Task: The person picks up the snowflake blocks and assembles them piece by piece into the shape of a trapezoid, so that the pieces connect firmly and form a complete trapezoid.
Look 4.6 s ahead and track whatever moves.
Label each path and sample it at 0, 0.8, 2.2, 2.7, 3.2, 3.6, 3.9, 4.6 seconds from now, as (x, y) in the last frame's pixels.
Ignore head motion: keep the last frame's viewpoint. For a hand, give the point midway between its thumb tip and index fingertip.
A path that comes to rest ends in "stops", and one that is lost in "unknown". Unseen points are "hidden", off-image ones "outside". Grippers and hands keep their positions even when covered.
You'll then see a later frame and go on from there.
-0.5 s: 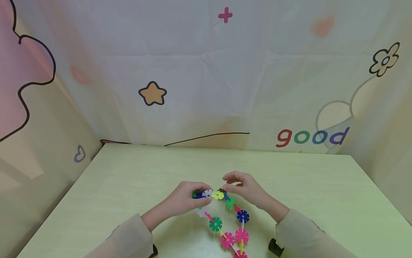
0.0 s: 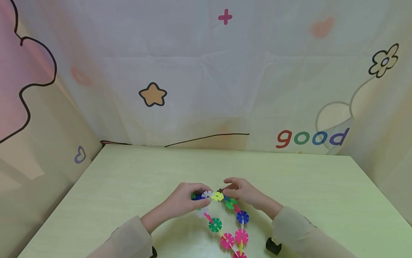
multicolored snowflake block assembly: (223, 219) (222, 218) (220, 223) (219, 223) (217, 222) (217, 223) stops
right hand: (224, 183) (224, 181) (221, 188) (221, 190) (221, 191) (221, 191) (221, 193) (219, 197)

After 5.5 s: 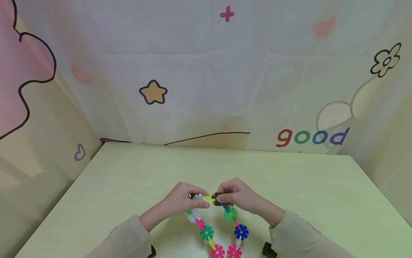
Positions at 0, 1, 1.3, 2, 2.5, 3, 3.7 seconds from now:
multicolored snowflake block assembly: (218, 223) (210, 208) (210, 206) (202, 191) (198, 182) stops
left hand: (212, 196) (200, 184) (198, 183) (190, 172) (183, 166) (182, 169) (181, 174)
right hand: (218, 195) (233, 189) (233, 195) (224, 181) (213, 172) (211, 172) (216, 176)

